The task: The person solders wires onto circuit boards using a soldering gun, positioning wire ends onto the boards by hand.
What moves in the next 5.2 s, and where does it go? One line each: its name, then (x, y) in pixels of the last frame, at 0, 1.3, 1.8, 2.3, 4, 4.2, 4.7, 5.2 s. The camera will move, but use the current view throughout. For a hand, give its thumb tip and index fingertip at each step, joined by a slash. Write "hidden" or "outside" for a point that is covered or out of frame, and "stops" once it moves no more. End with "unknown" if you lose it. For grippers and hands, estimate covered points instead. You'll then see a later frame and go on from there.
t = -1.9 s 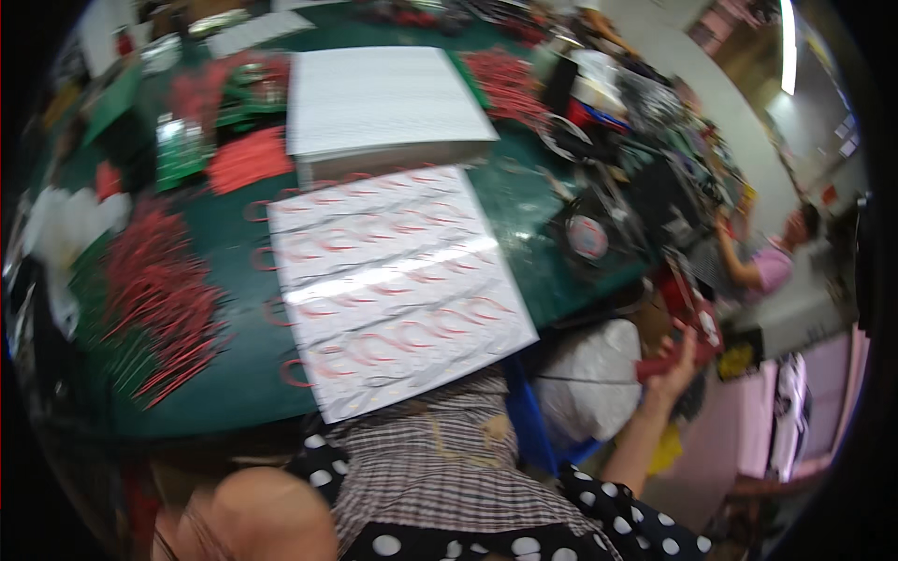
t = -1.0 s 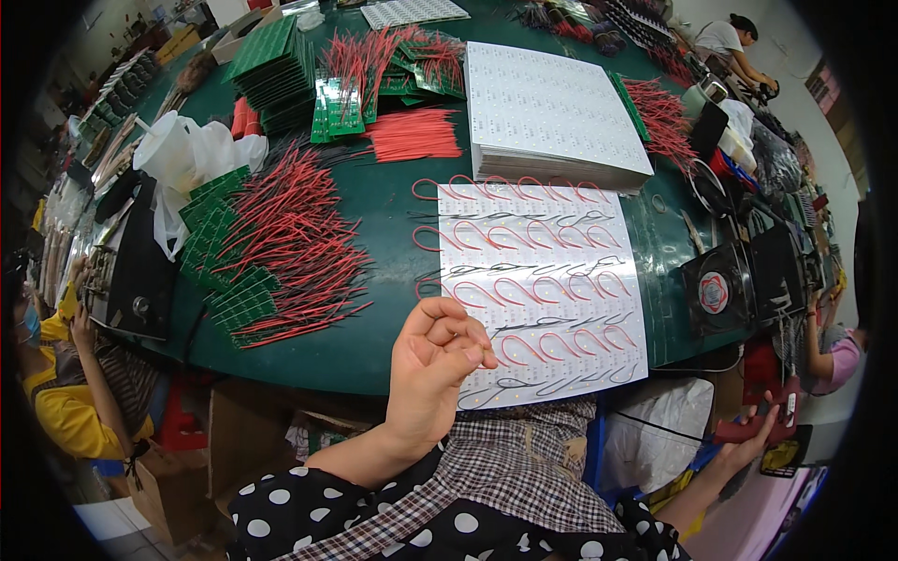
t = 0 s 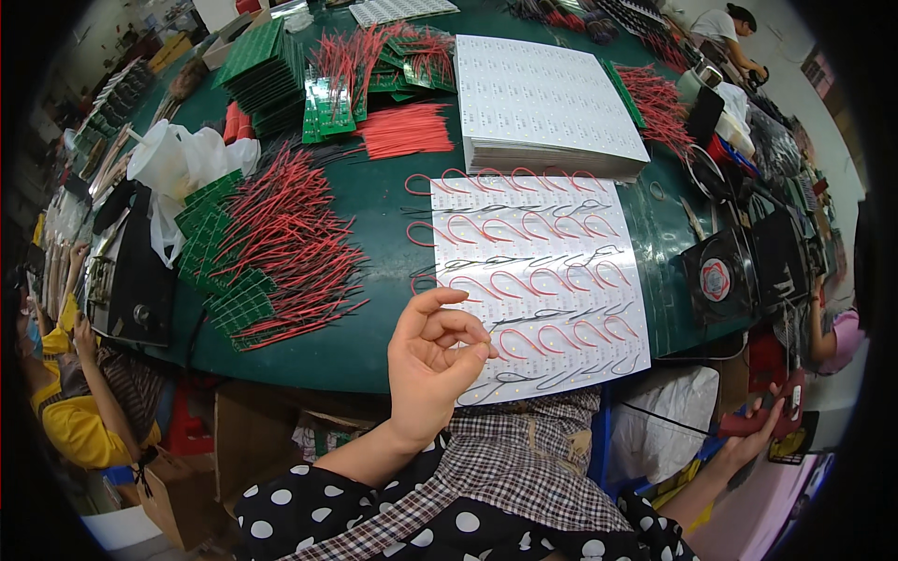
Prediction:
red soldering gun: (783, 404) (789, 408) (792, 415) (786, 401) (802, 314) (825, 348) (789, 318) (747, 288)
green circuit board with red and black wires: hidden hidden hidden hidden (221, 265) (220, 243) (466, 280) (477, 278)
right hand: (781, 402)/(784, 388) (785, 408)/(790, 391) (787, 407)/(794, 390) (780, 406)/(782, 390) (797, 371)/(801, 356) (810, 352)/(814, 332) (769, 326)/(777, 299) (728, 304)/(736, 267)

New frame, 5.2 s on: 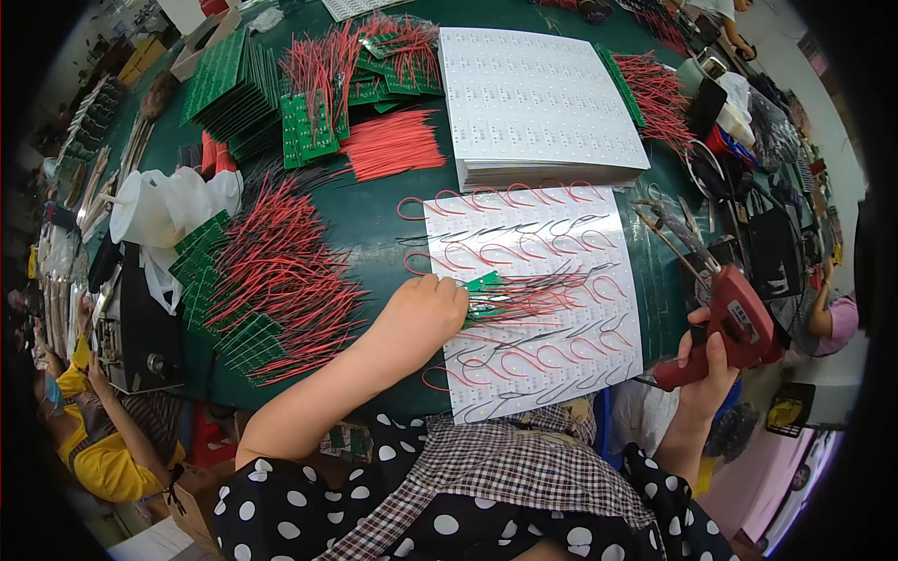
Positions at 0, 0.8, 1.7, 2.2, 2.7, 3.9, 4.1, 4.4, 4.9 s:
red soldering gun: (738, 318) (748, 311) (572, 235) (556, 258) (548, 260) (547, 247) (544, 247) (547, 250) (582, 244)
green circuit board with red and black wires: (476, 297) (470, 299) (416, 268) stops
left hand: (441, 314)/(442, 310) (445, 291)/(447, 279) (422, 229)/(419, 231) (423, 238)/(417, 239) (421, 239)/(416, 240) (421, 230)/(416, 232) (420, 229)/(414, 231) (420, 229)/(415, 231) (387, 245)/(383, 238)
right hand: (718, 335)/(730, 294) (730, 328)/(737, 288) (554, 261)/(550, 238) (539, 290)/(538, 276) (533, 289)/(534, 283) (529, 277)/(530, 267) (526, 278)/(527, 267) (529, 278)/(528, 267) (562, 272)/(560, 250)

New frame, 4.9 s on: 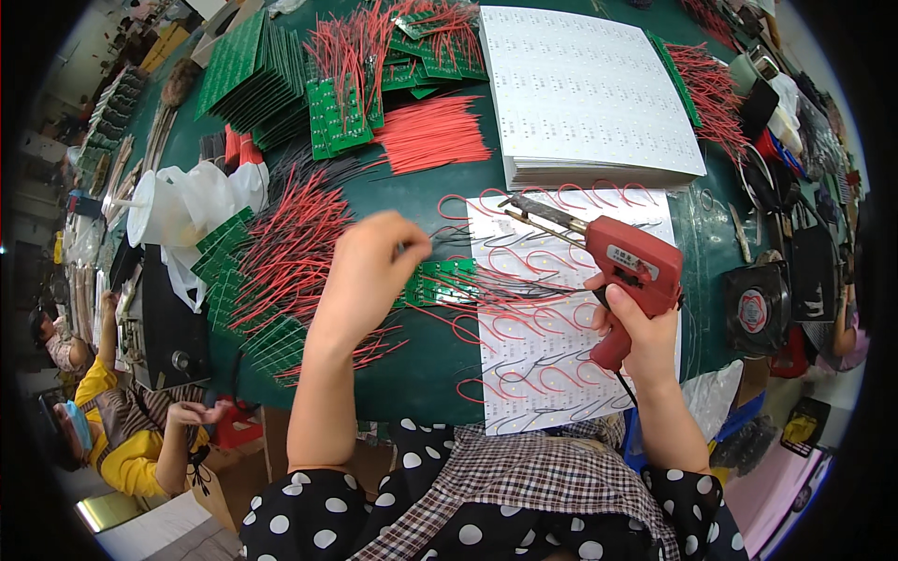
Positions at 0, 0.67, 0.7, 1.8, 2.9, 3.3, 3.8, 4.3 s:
red soldering gun: (633, 261) (641, 261) (643, 260) (717, 241) (631, 271) (642, 269) (642, 260) (636, 260)
green circuit board with red and black wires: (439, 283) (439, 283) (447, 289) (461, 286) stops
left hand: (421, 250)/(417, 243) (417, 282)/(415, 280) (417, 282)/(417, 277) (500, 250)/(494, 241) (495, 236)/(490, 233) (497, 234)/(489, 233) (492, 219)/(488, 222) (496, 224)/(493, 221)
right hand: (610, 291)/(608, 264) (622, 290)/(618, 262) (622, 288)/(618, 262) (699, 263)/(697, 232) (611, 302)/(610, 293) (621, 299)/(618, 283) (622, 289)/(619, 267) (617, 287)/(613, 271)

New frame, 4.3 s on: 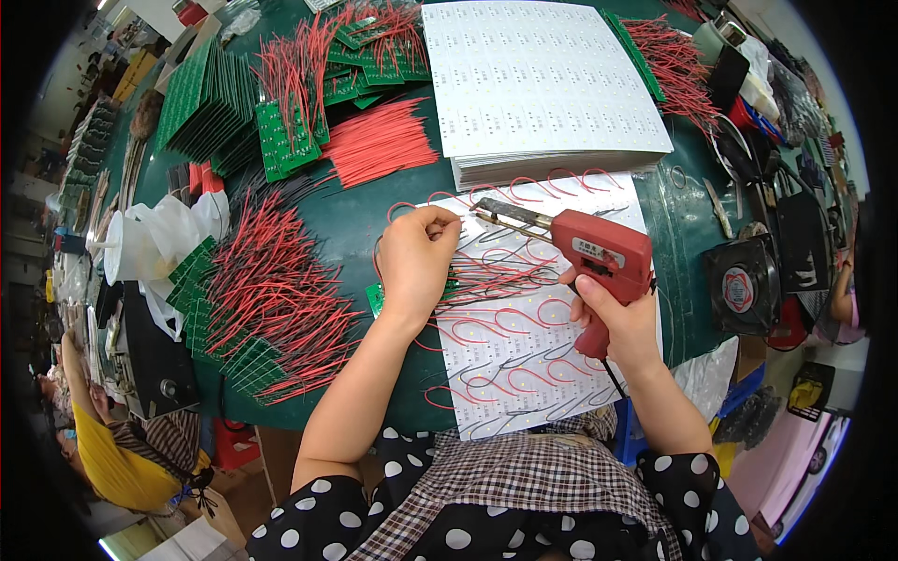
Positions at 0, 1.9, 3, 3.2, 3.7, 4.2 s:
red soldering gun: (600, 251) (640, 259) (690, 246) (706, 242) (731, 224) (655, 229)
green circuit board with red and black wires: (417, 293) (443, 285) (447, 300) (424, 319) (499, 296) hidden
left hand: (454, 225)/(451, 223) (428, 275)/(426, 271) (488, 278)/(489, 275) (510, 289)/(512, 286) (530, 247)/(528, 258) (486, 227)/(482, 223)
right hand: (582, 281)/(578, 263) (622, 286)/(618, 261) (672, 269)/(668, 239) (690, 264)/(686, 235) (718, 245)/(705, 219) (644, 250)/(633, 230)

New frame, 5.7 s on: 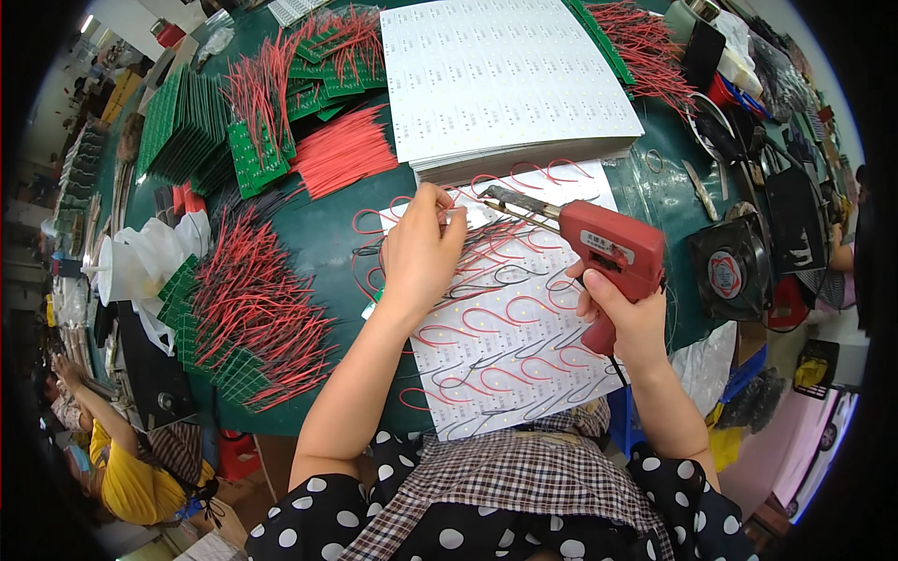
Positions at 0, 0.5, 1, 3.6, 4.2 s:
left hand: (454, 214)/(445, 213) (452, 218)/(448, 214) (453, 217)/(449, 215) (497, 196)/(496, 187) (478, 204)/(480, 190)

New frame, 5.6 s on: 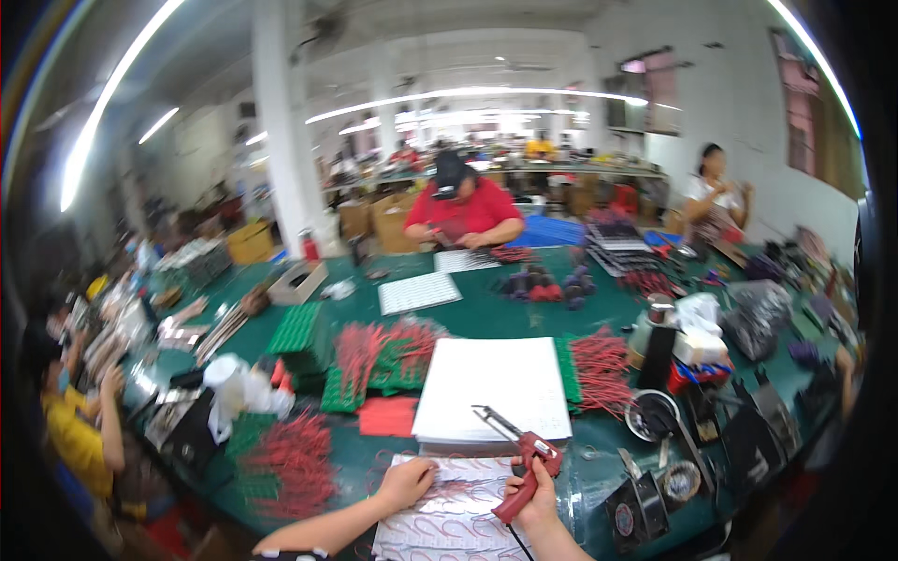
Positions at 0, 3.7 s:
left hand: (435, 473)/(436, 467) (449, 497)/(449, 490)

